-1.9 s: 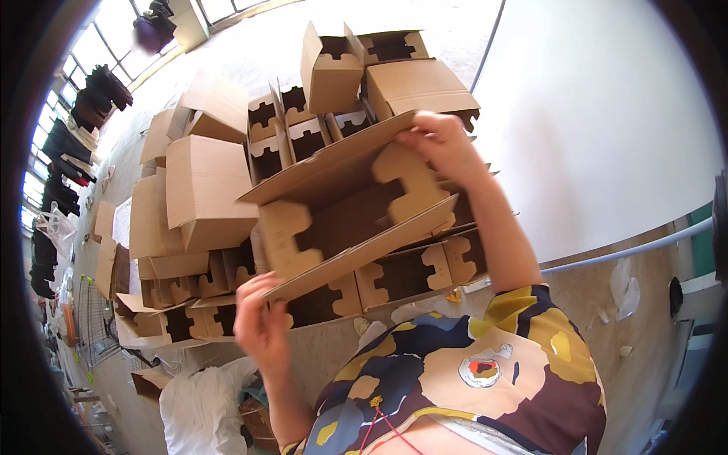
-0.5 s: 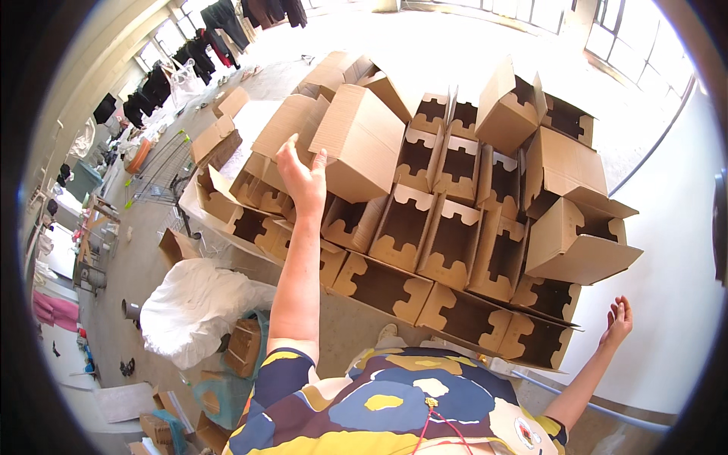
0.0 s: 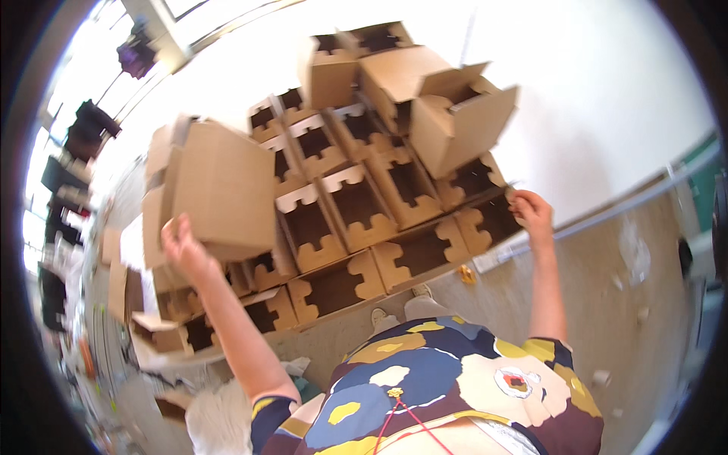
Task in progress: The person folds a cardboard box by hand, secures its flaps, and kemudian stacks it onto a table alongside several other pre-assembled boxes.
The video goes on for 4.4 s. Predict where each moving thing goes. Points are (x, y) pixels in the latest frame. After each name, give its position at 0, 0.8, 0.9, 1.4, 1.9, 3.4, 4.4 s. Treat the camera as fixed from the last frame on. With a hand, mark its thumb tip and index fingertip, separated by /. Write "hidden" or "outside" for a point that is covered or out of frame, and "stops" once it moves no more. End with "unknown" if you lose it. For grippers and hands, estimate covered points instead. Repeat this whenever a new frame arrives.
open brown cardboard box: (222, 188) (506, 200) (515, 186) (490, 159) (490, 159) (490, 159) (494, 167)
open brown cardboard box: (155, 233) (155, 233) (155, 233) (155, 233) (155, 233) (526, 262) (632, 242)
left hand: (179, 218)/(176, 216) (517, 262)/(518, 255) (525, 238)/(525, 231) (487, 205)/(484, 163) (226, 219)/(192, 225) (520, 312)/(529, 304) (509, 158)/(525, 136)
right hand: (518, 198)/(513, 193) (544, 238)/(538, 219) (551, 223)/(546, 207) (532, 194)/(532, 179) (544, 196)/(545, 182) (586, 288)/(577, 230) (633, 301)/(631, 283)

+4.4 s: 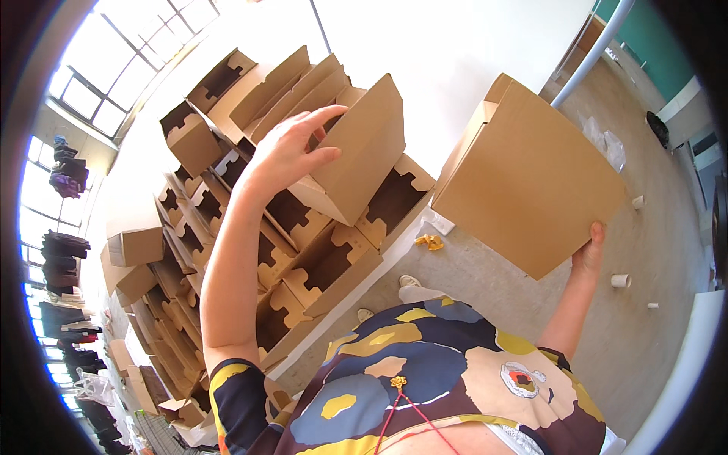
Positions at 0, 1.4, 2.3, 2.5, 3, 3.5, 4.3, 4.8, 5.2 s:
open brown cardboard box: (284, 100) (284, 100) (284, 100) (284, 100) (284, 100) (284, 100) (297, 129) (261, 109) (284, 122)
open brown cardboard box: (355, 150) (380, 126) (409, 129) (409, 126) (417, 135) (390, 135) (389, 124) stops
open brown cardboard box: (527, 176) (489, 152) (512, 154) (520, 159) (524, 157) (506, 150) (535, 137) (343, 196) (294, 210)
left hand: (324, 150)/(340, 112) (377, 181)/(386, 139) (415, 201)/(441, 143) (428, 197)/(452, 131) (453, 198)/(470, 143) (434, 177)/(441, 133) (300, 183)/(274, 180) (290, 204)/(271, 200) (278, 233)/(286, 218)
right hand: (595, 224)/(590, 196) (534, 179)/(544, 144) (549, 182)/(562, 154) (549, 184)/(564, 158) (544, 183)/(559, 156) (534, 172)/(547, 145) (577, 169)/(599, 144) (540, 303)/(524, 215) (336, 271)/(348, 225)

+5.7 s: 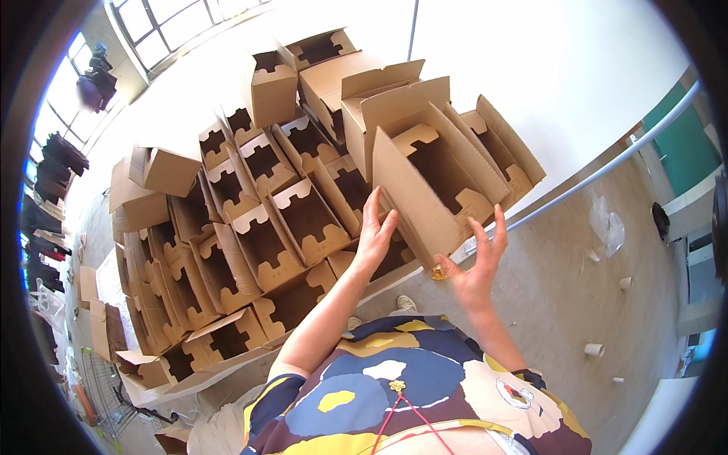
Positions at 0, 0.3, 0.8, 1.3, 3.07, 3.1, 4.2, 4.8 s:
open brown cardboard box: (438, 188) (432, 187) (432, 187) (427, 182) stops
open brown cardboard box: (165, 168) (165, 168) (165, 168) (165, 168) (161, 164) (163, 163) (177, 94) (338, 44)
left hand: (396, 211)/(376, 186) (391, 220)/(375, 197) (299, 235)/(291, 222) (391, 271)/(391, 246) (230, 283)/(227, 273) stops
right hand: (435, 256)/(474, 221) (446, 265)/(485, 231) (411, 253)/(412, 236) (425, 235)/(430, 211) (173, 163)/(168, 154) (174, 163)/(169, 154) (198, 129)/(196, 98) (327, 69)/(352, 52)

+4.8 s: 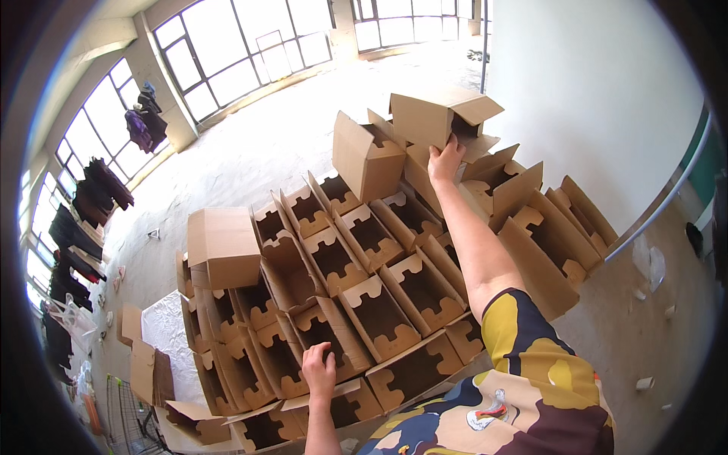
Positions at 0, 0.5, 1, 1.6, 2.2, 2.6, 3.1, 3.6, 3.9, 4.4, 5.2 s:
open brown cardboard box: (441, 123) (451, 109) (448, 114) (438, 125) stops
open brown cardboard box: (224, 247) (224, 247) (224, 247) (217, 251) (214, 204) (316, 234) (392, 240) (404, 235) (399, 212) (412, 201) (413, 203)
left hand: (331, 354)/(329, 345) (328, 353)/(325, 343) (289, 328)/(285, 320) (194, 261)/(198, 260) (185, 244)/(186, 238) (283, 264)/(282, 255) (341, 286)/(309, 270) (405, 301)/(365, 273) (404, 276)/(366, 251) (420, 260)/(393, 234) (311, 370)/(293, 361)
right hand: (430, 146)/(452, 131) (441, 135)/(462, 119) (445, 150)/(453, 140) (405, 200)/(404, 181) (408, 328)/(402, 318) (380, 326)/(386, 279) (418, 291)/(429, 260) (427, 290)/(433, 252) (429, 256)/(435, 222) (435, 254)/(446, 232) (445, 278)/(439, 265)

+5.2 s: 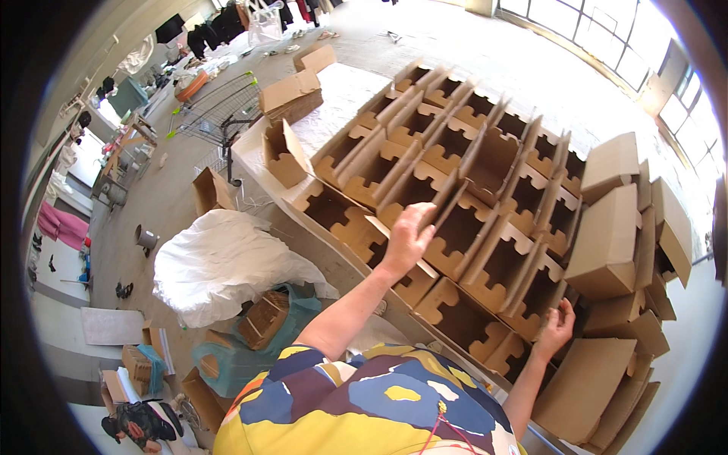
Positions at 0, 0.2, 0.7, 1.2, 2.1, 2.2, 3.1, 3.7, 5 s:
open brown cardboard box: (629, 409) (629, 409) (629, 409) (629, 409) (629, 409) (629, 409) (629, 409) (629, 409) (603, 424)
left hand: (432, 227)/(434, 206) (357, 190)/(355, 173) (290, 162)/(286, 151) (337, 171)/(335, 148) (356, 196)/(371, 176) (371, 221)/(387, 203) (496, 377)/(515, 369) (501, 374)/(509, 364) (591, 380)/(619, 342)
right hand: (555, 311)/(564, 300) (548, 305)/(555, 295) (451, 261)/(451, 254) (422, 265)/(423, 259) (399, 318)/(398, 313) (397, 342)/(398, 338) (446, 433)/(451, 427) (472, 430)/(479, 422) (623, 428)/(631, 418)

